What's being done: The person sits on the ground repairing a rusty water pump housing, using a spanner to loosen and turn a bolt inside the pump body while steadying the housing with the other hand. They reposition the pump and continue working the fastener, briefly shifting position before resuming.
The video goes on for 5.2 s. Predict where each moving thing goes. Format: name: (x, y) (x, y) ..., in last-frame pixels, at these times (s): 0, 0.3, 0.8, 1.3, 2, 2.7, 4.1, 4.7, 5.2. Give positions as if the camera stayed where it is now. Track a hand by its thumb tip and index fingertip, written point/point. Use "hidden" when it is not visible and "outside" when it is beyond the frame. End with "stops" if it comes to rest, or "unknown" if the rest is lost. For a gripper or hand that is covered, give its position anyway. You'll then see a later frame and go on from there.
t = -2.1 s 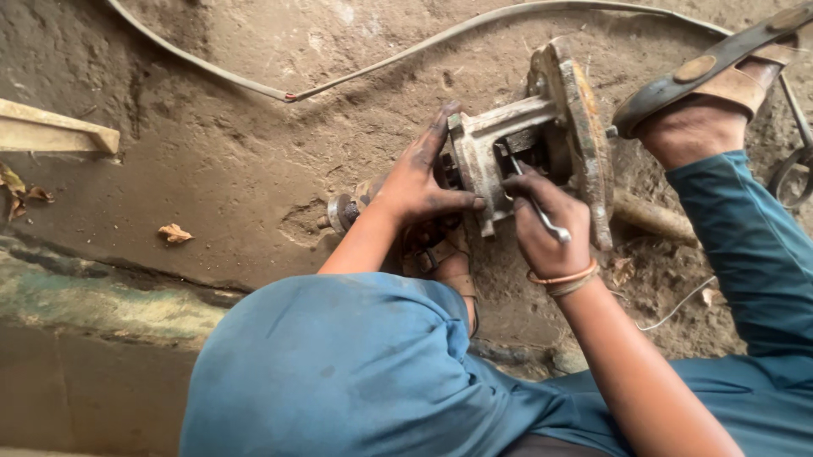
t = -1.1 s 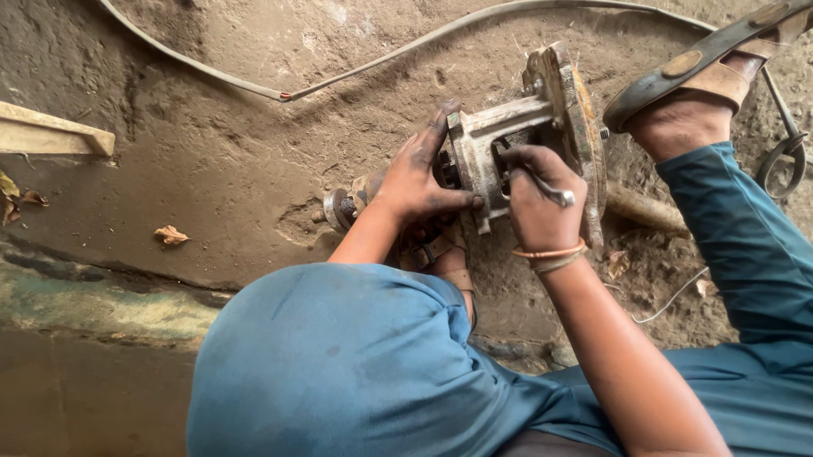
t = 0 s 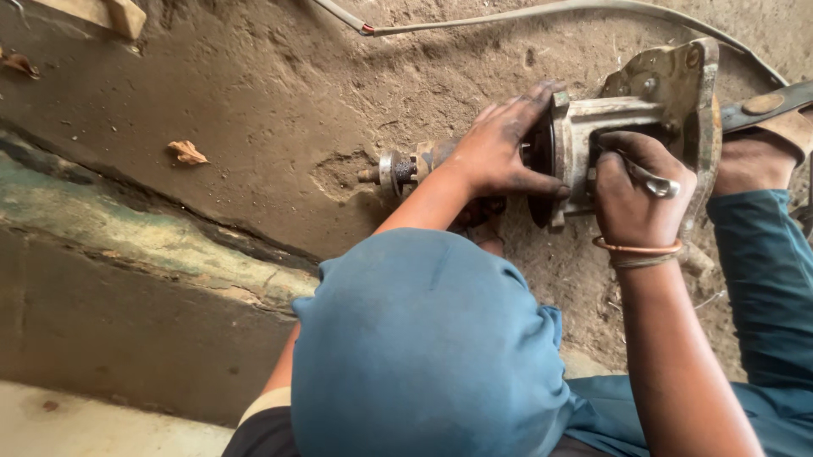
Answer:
steel ring spanner: (639, 173) (643, 186) (613, 201) (598, 175) (589, 198) (588, 200) (599, 194) (599, 205) (673, 169)
left hand: (562, 197)/(549, 83) (565, 199)/(551, 81) (541, 193)/(544, 80) (528, 187)/(533, 82) (522, 188)/(531, 80) (517, 192)/(522, 77) (531, 193)/(538, 83) (537, 197)/(541, 81) (569, 198)/(563, 81)
right hand: (616, 153)/(607, 134) (623, 159)/(609, 145) (597, 187)/(598, 167) (588, 158)/(584, 144) (583, 195)/(587, 169) (577, 193)/(578, 170) (588, 186)/(588, 165) (586, 193)/(584, 176) (629, 152)/(626, 139)

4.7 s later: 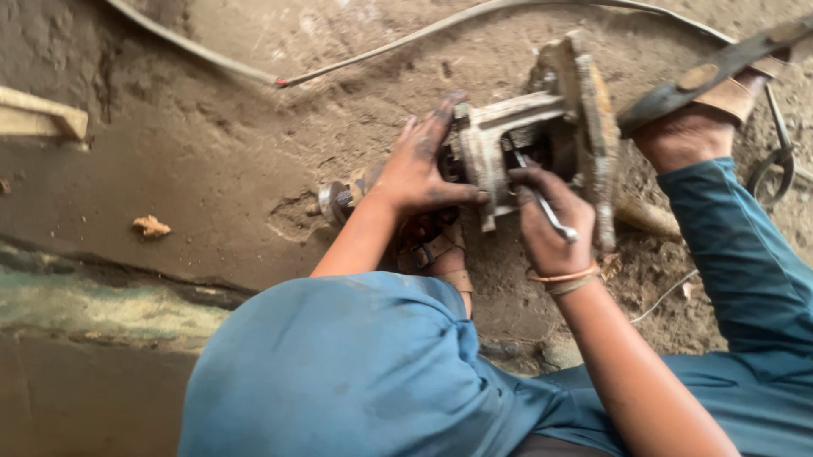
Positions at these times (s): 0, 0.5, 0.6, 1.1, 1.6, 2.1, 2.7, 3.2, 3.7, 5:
rusty water pump housing with rotor: (502, 152) (502, 149) (499, 157) (499, 157) (499, 157) (544, 152) (518, 138) (538, 151) (505, 141) hidden
steel ring spanner: (539, 198) (595, 151) (594, 151) (575, 167) (545, 183) (601, 326) (555, 279) (522, 251) (544, 225) hidden
left hand: (480, 201)/(459, 91) (510, 197)/(479, 86) (484, 184)/(470, 93) (429, 123)/(433, 91) unknown
right hand: (524, 189)/(518, 173) (552, 142)/(547, 130) (551, 138)/(549, 128) (541, 146)/(544, 136) (527, 169)/(531, 151) (584, 332)/(584, 318) (558, 285)/(548, 267) (531, 268)/(524, 252) (547, 239)/(541, 235) (635, 111)/(634, 106)

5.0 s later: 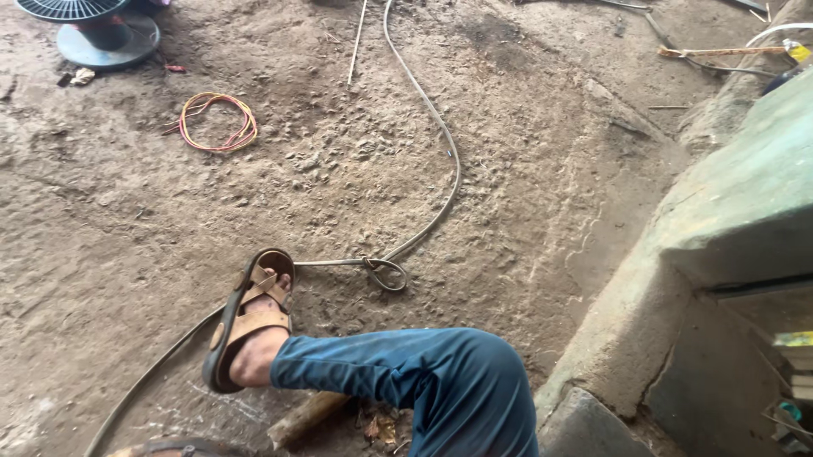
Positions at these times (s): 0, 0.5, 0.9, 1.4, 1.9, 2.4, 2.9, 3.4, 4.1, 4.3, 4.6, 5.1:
right hand: (246, 372)/(249, 364) (246, 373)/(248, 365) outside outside outside outside outside outside outside outside outside outside

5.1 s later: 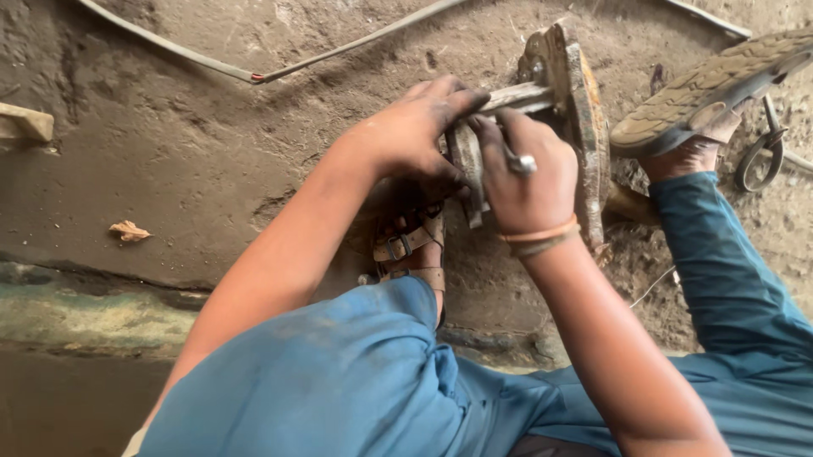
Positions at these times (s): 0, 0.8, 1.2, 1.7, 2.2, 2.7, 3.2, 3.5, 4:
rusty water pump housing with rotor: (502, 127) (505, 145) (503, 150) (501, 147) (497, 138) (500, 144) (511, 145) (510, 145) (504, 145)
steel ring spanner: (511, 155) (510, 217) (506, 210) (504, 204) (508, 198) (507, 210) (541, 249) (574, 220) (584, 208)
left hand: (453, 182)/(482, 87) (449, 185)/(469, 89) (438, 192)/(463, 94) (435, 195)/(461, 97) (438, 192)/(466, 98) (442, 198)/(466, 99) (455, 200)/(478, 95) (460, 201)/(486, 94) (464, 197)/(487, 94)
right hand: (491, 123)/(496, 117) (503, 219)/(501, 190) (496, 206)/(496, 175) (492, 192)/(494, 160) (496, 174)/(499, 141) (497, 204)/(492, 180) (531, 252)/(529, 229) (556, 214)/(536, 197) (562, 192)/(548, 182)

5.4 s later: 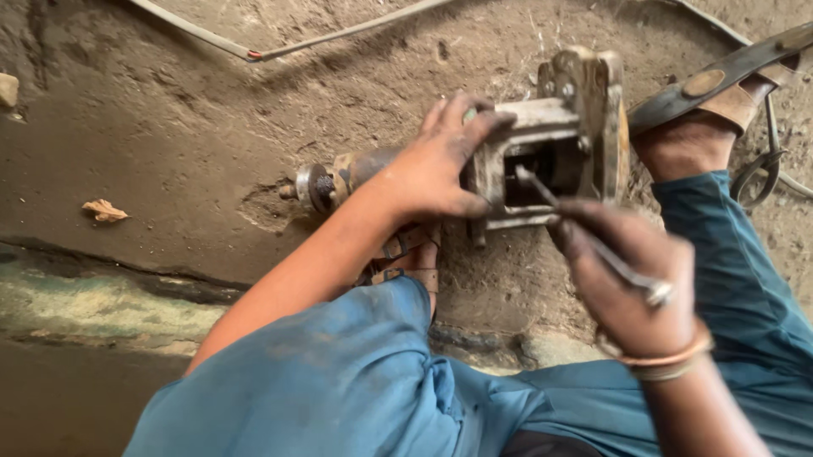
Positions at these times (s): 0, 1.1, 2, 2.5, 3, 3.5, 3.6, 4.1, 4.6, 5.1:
rusty water pump housing with rotor: (518, 160) (521, 165) (537, 163) (531, 161) (492, 156) (482, 112) (483, 111) (492, 121) (482, 132) (476, 133)
steel ring spanner: (592, 236) (564, 260) (614, 221) (619, 50) (545, 33) (526, 30) (526, 26) (516, 33) (505, 15) (497, 6)
left hand: (481, 211)/(503, 116) (490, 183)/(512, 115) (509, 157)/(521, 82) (497, 148)/(502, 84) (492, 140)/(502, 79) (503, 137)/(505, 81) (500, 141)/(498, 86) (497, 155)/(491, 89) (493, 153)/(489, 86) (507, 152)/(504, 91)
right hand: (566, 224)/(560, 204) (550, 249)/(540, 238) (586, 193)/(571, 194) (565, 87)/(549, 86) (502, 71)/(524, 69) (493, 72)/(505, 47) (500, 78)/(511, 45) (501, 80)/(515, 45) (458, 93)/(512, 37) (463, 60)/(500, 37)

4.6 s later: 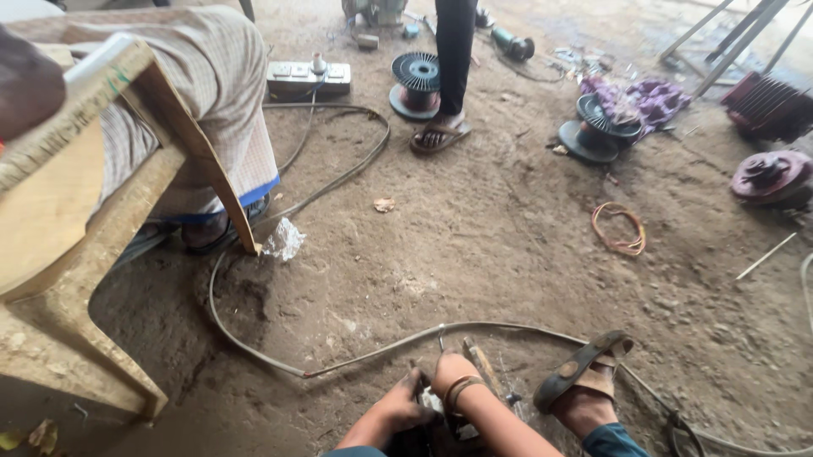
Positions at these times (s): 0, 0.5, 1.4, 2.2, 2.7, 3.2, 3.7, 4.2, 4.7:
rusty water pump housing with rotor: (440, 404) (433, 401) (453, 423) (455, 409) (463, 421) (451, 426) (455, 417) (445, 402) (451, 404)
steel ring spanner: (442, 343) (437, 339) outside (468, 437) outside outside (559, 406) (514, 449) (537, 413)
left hand: (447, 413)/(439, 377) (452, 409)/(445, 376) (433, 433)/(425, 393) (441, 435)/(436, 388) (444, 441)/(436, 391) (443, 388)/(417, 372) (428, 364)/(413, 378) (443, 353)/(421, 358) (444, 351)/(418, 364)
right hand: (425, 386)/(449, 353) (424, 367)/(443, 354) outside/(466, 433) (455, 418)/(450, 411) (459, 451)/(461, 440) outside (515, 436)/(529, 420) outside/(501, 445) outside/(514, 425)

